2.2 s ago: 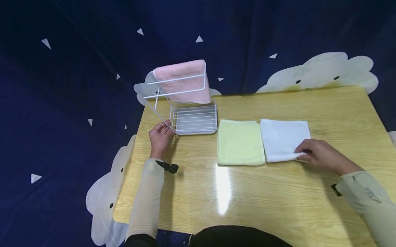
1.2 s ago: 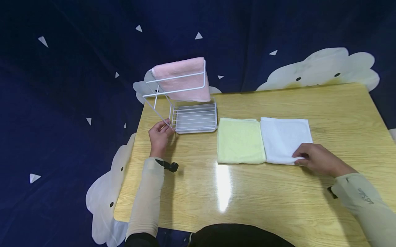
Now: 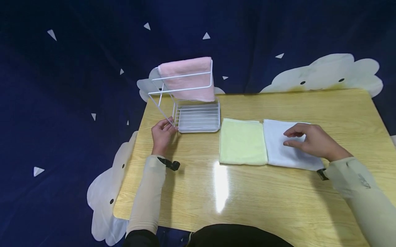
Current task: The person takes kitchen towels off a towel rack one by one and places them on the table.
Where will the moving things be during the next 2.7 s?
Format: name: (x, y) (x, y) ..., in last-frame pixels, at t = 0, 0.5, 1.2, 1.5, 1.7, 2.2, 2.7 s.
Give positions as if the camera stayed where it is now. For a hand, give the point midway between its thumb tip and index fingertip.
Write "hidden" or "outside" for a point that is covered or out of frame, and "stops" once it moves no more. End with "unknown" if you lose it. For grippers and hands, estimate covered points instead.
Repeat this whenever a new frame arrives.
right hand: (285, 140) (274, 127) (260, 106) (252, 96) (247, 90) (238, 80) unknown

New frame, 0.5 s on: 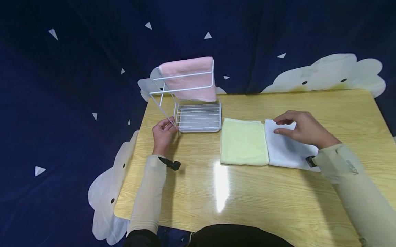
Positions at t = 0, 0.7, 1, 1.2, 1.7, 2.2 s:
right hand: (275, 127) (262, 106) (254, 96) (249, 90) (240, 80) unknown

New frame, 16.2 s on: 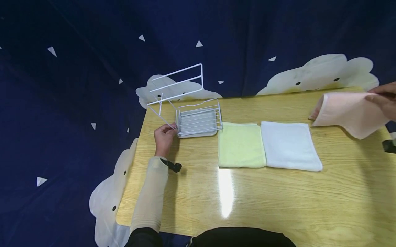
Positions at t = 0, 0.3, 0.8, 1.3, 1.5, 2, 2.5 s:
pink towel: (351, 113) (351, 114) (351, 116) (352, 121) (351, 123) (345, 132) hidden
right hand: (371, 91) (371, 92) (370, 95) (372, 104) (371, 110) (368, 125) unknown

